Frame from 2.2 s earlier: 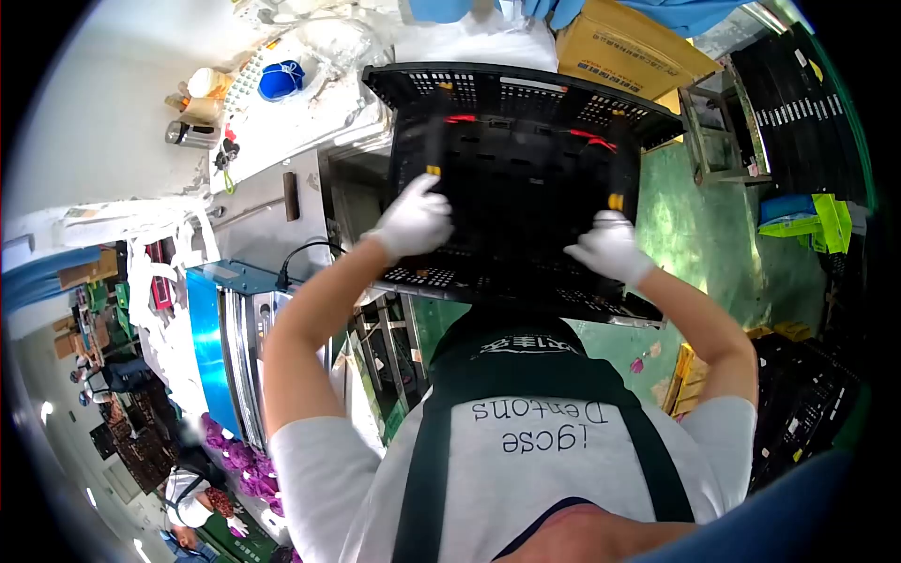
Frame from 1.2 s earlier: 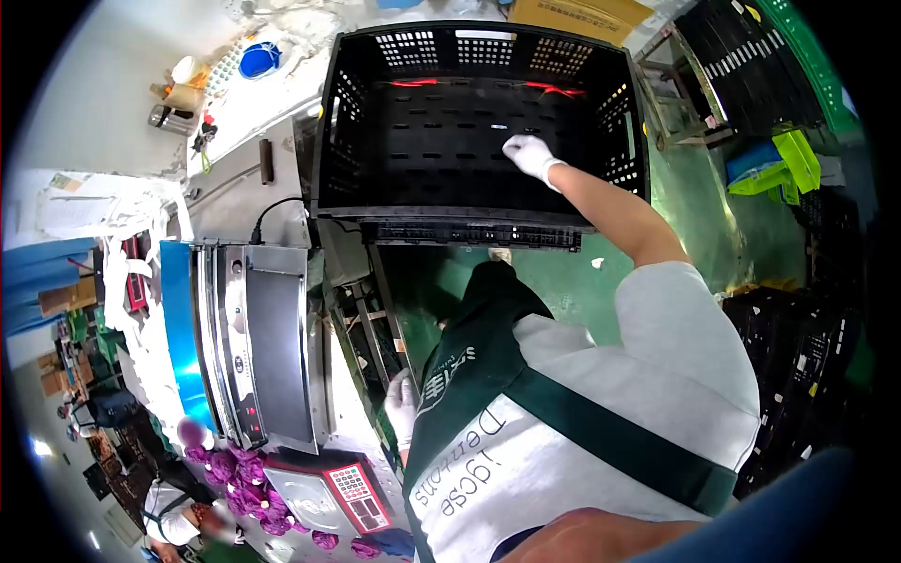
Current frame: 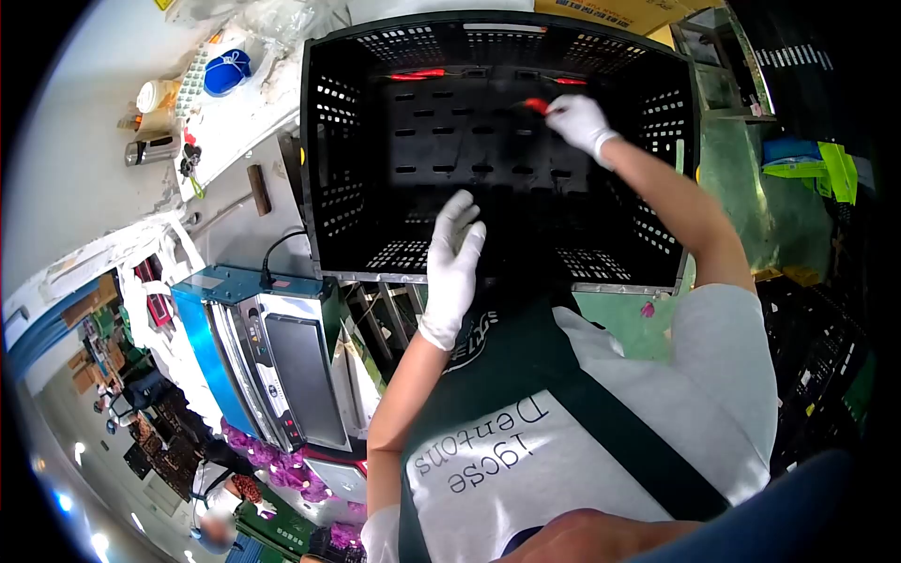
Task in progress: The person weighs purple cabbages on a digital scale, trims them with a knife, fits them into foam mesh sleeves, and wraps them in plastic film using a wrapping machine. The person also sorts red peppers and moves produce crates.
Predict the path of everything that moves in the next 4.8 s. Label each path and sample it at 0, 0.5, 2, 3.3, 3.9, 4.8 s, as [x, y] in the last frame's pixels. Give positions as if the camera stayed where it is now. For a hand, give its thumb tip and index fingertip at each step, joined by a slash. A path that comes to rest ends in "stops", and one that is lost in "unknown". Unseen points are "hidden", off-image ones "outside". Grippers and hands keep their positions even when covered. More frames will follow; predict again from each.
bunch of red chili peppers: [538, 106] [461, 226] [383, 349] [373, 386] [394, 402] [394, 480]
left hand: [482, 228]/[465, 193] [442, 205]/[465, 188] [351, 344]/[357, 314] [353, 393]/[347, 375] [400, 397]/[392, 377] [387, 479]/[379, 466]
right hand: [550, 117]/[549, 113] [501, 122]/[496, 115] [417, 73]/[420, 71] [397, 356]/[389, 354] [379, 405]/[370, 388] [380, 485]/[381, 478]

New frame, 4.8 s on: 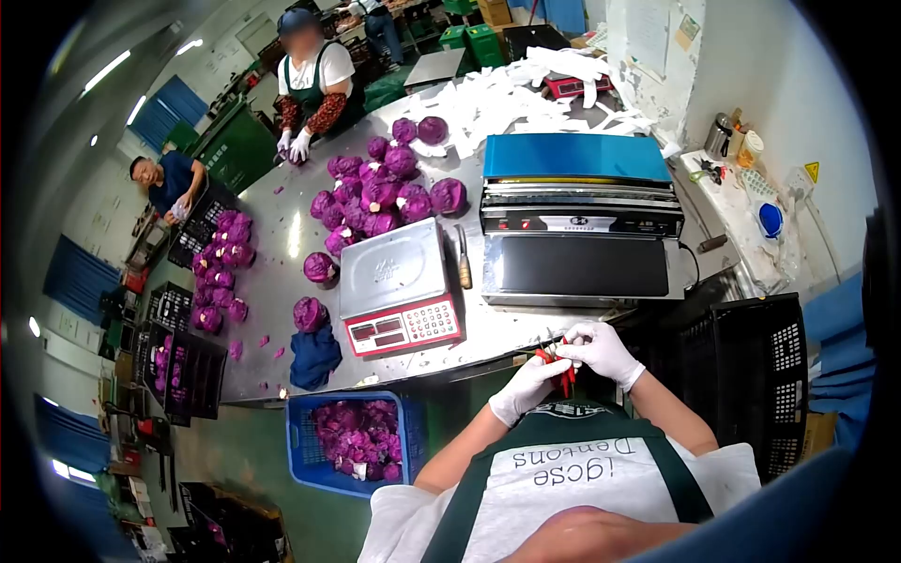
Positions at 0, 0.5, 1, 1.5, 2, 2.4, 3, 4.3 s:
bunch of red chili peppers: [560, 369] [551, 321] [557, 243] [557, 251] [597, 114] [626, 15] [564, 37] hidden
left hand: [567, 360]/[574, 349] [554, 308]/[559, 305] [574, 258]/[575, 252] [573, 275]/[569, 262] [489, 244]/[496, 239] [505, 270]/[500, 260] [499, 278]/[489, 269] [505, 280]/[498, 270]
right hand: [561, 351]/[565, 352] [539, 304]/[542, 296] [554, 250]/[551, 247] [559, 258]/[551, 262] [611, 134]/[608, 133] [660, 44]/[657, 36] [567, 39]/[568, 41] outside

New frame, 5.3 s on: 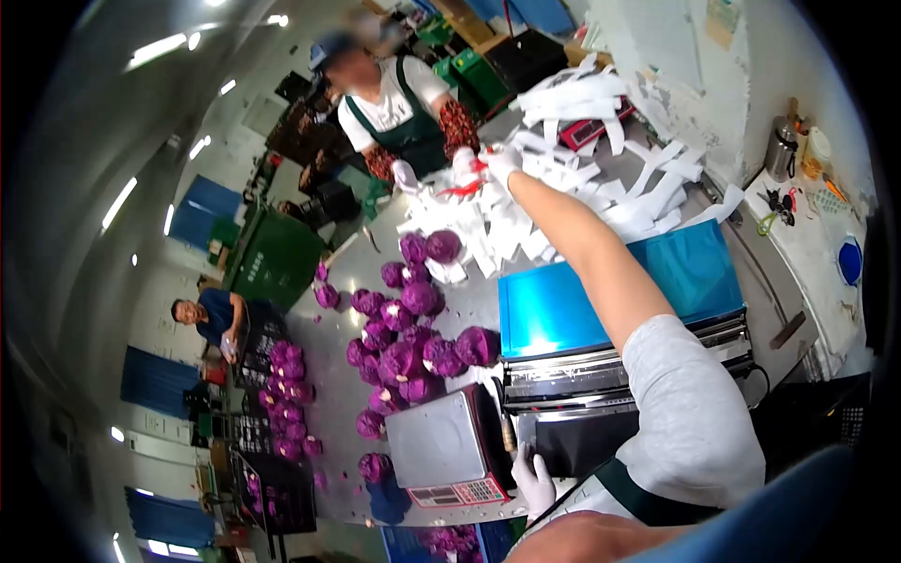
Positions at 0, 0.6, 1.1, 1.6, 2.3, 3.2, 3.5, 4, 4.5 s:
bunch of red chili peppers: [467, 179] [564, 67] stops
right hand: [479, 156]/[483, 155] [458, 169]/[459, 168] unknown

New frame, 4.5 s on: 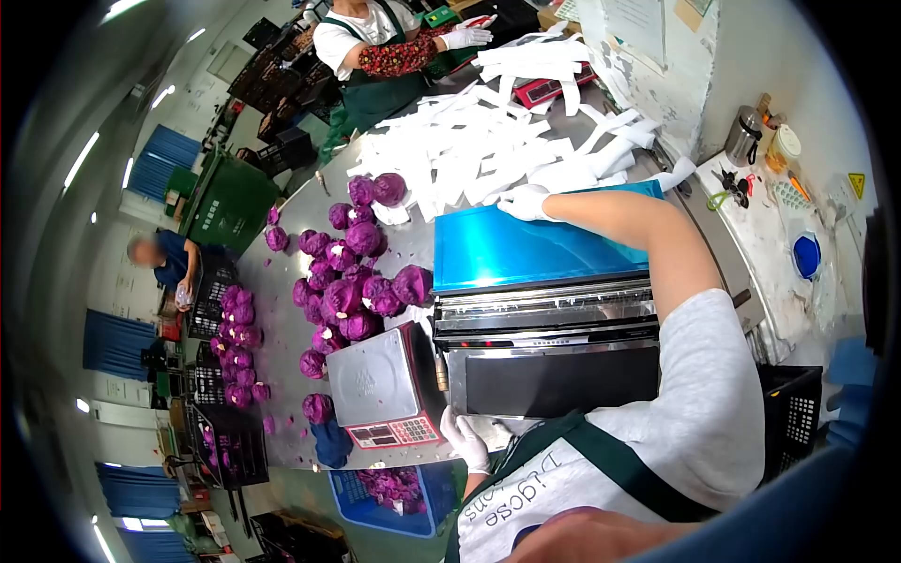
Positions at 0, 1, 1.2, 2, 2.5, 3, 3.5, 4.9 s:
round purple cabbage: [342, 297] [342, 297] [342, 297] [342, 297] [342, 297] [342, 297] [342, 297] [342, 390]
left hand: [460, 418]/[448, 409] [453, 446]/[448, 438] [450, 450]/[445, 441] [444, 454]/[444, 446] [444, 462]/[444, 455] [417, 478]/[415, 473] [316, 443]/[311, 441] [317, 402]/[314, 389]
right hand: [498, 205]/[499, 202] [492, 211]/[500, 203] [493, 208]/[504, 200] [458, 32]/[461, 30] [470, 236]/[470, 204] [467, 236]/[465, 208] [490, 210]/[487, 184] [324, 400]/[332, 369]

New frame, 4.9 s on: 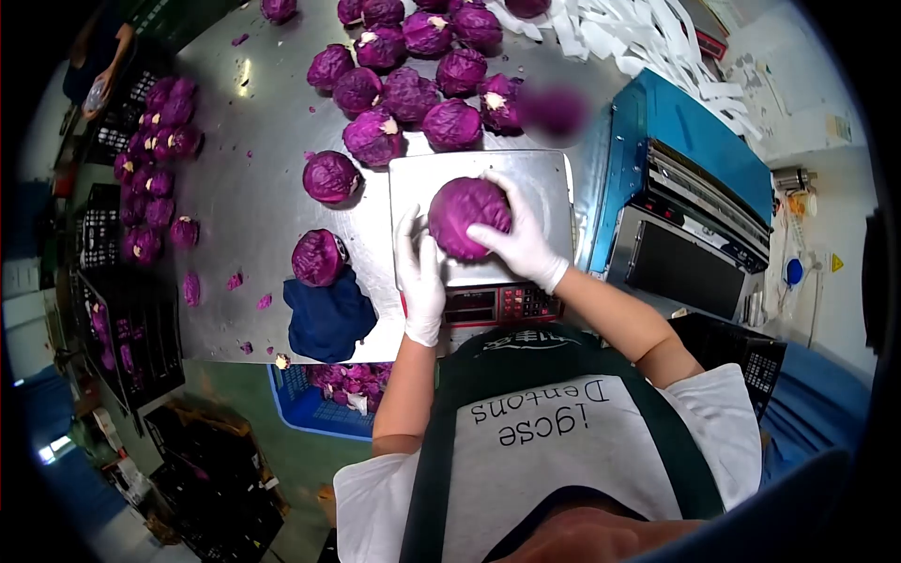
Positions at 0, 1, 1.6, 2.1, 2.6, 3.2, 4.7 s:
round purple cabbage: [469, 218] [467, 244] stops
wrinkled purple cabbage: [460, 72] [460, 72] [457, 72] [497, 78] [556, 239] [543, 230] [534, 227]
left hand: [428, 237]/[416, 209] [347, 283]/[344, 269] [372, 266]/[363, 257] [374, 267]/[366, 260] [375, 272]/[368, 265] [378, 272]/[369, 266] [528, 269]/[505, 245]
right hand: [469, 233]/[488, 175] [546, 157]/[559, 125] [439, 68]/[466, 46] [510, 83]/[497, 62] [563, 274]/[541, 188] [539, 247]/[571, 182] [680, 36]/[675, 34]

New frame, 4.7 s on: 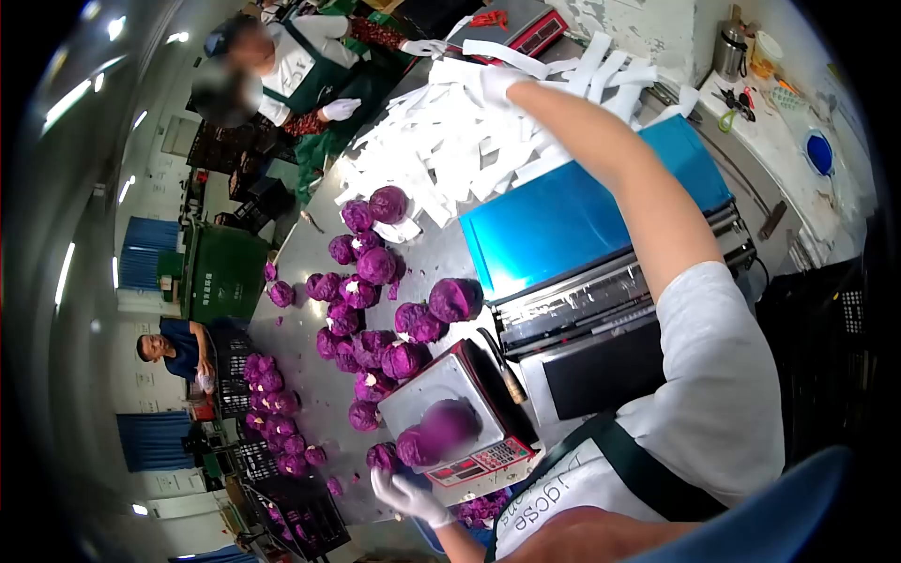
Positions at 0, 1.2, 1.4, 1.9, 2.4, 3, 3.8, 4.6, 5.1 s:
wrinkled purple cabbage: [452, 425] [452, 425] [452, 425] [452, 425] [452, 425] [452, 425] [455, 421] [461, 469] [466, 460]
white foam mesh sleeve: [458, 73] [524, 533] [516, 532] [463, 464] [471, 539] [504, 519] [525, 495] [527, 492] [522, 487]
left hand: [394, 479]/[377, 472] [485, 496]/[481, 468] [483, 500]/[484, 474] [478, 494]/[485, 489] [482, 497]/[492, 483] [465, 486]/[480, 473] [494, 476]/[453, 465] [477, 484]/[452, 469] [481, 479]/[436, 469]
right hand: [474, 115]/[474, 111] [489, 486]/[485, 478] [482, 495]/[478, 490] [500, 470]/[493, 461] [500, 495]/[497, 496] [504, 472]/[491, 477] [437, 435]/[450, 401] [460, 442]/[466, 433] [499, 373]/[502, 364]

